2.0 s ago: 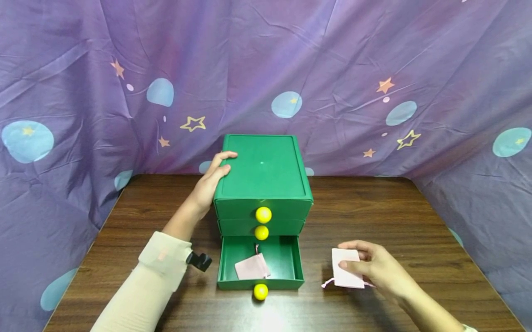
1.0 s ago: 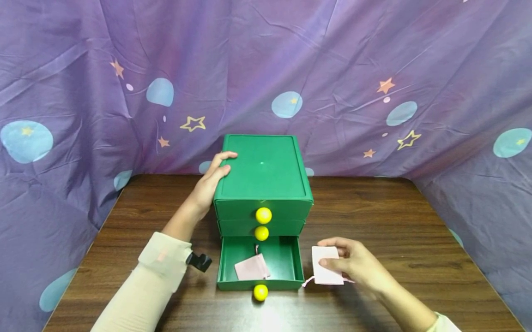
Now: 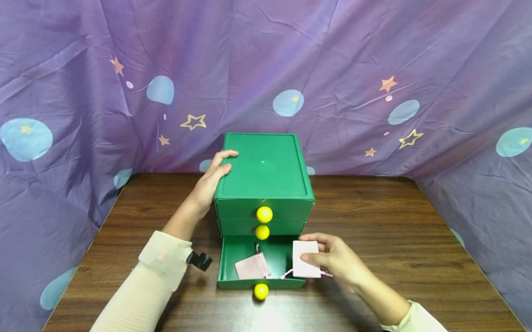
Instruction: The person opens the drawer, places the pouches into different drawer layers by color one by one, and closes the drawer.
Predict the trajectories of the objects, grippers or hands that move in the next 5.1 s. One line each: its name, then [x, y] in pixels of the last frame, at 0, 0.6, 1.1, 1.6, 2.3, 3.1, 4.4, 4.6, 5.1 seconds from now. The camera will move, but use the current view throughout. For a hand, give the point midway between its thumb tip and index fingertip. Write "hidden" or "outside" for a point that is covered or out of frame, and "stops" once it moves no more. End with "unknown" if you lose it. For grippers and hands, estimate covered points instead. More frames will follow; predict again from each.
pink drawstring pouch: [306, 259] [294, 256] [287, 255] [277, 257] [277, 257] [280, 258] stops
right hand: [307, 247] [300, 247] [295, 246] [286, 248] [285, 246] [294, 244] [303, 238] [305, 238] [304, 243]

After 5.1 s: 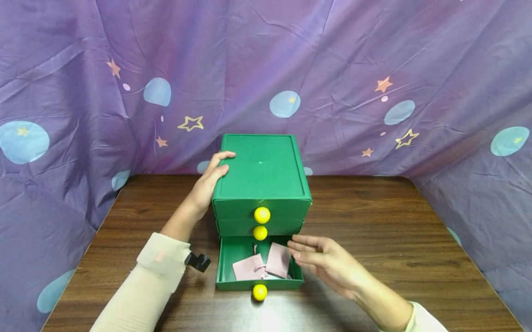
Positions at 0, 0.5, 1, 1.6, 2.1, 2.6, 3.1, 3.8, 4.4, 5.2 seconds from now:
right hand: [301, 243] [298, 247] [294, 253] [289, 264] [286, 272] [286, 279] [286, 286] [283, 292] [278, 293] [272, 293]

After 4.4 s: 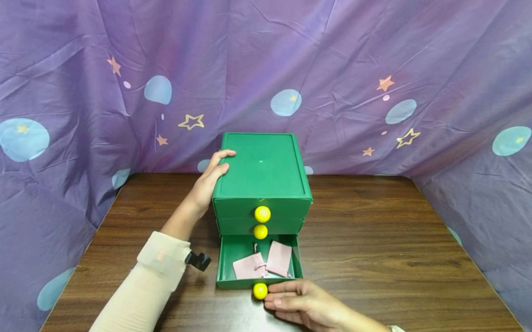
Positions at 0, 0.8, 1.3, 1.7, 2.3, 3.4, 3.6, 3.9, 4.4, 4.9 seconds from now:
right hand: [278, 292] [273, 292] [270, 289] [268, 289] [267, 289] [267, 285] [267, 281] [267, 278] [266, 276] [266, 272]

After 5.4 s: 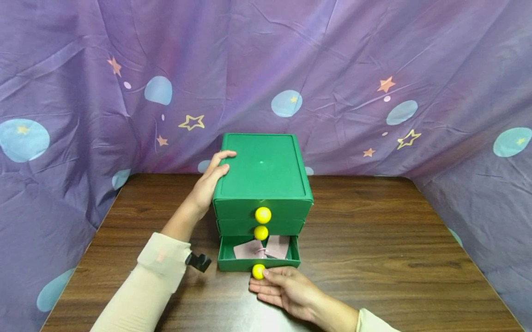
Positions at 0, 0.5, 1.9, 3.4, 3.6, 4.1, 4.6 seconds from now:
right hand: [265, 269] [265, 264] [266, 250] [267, 247] [269, 247] [282, 247] [297, 248]

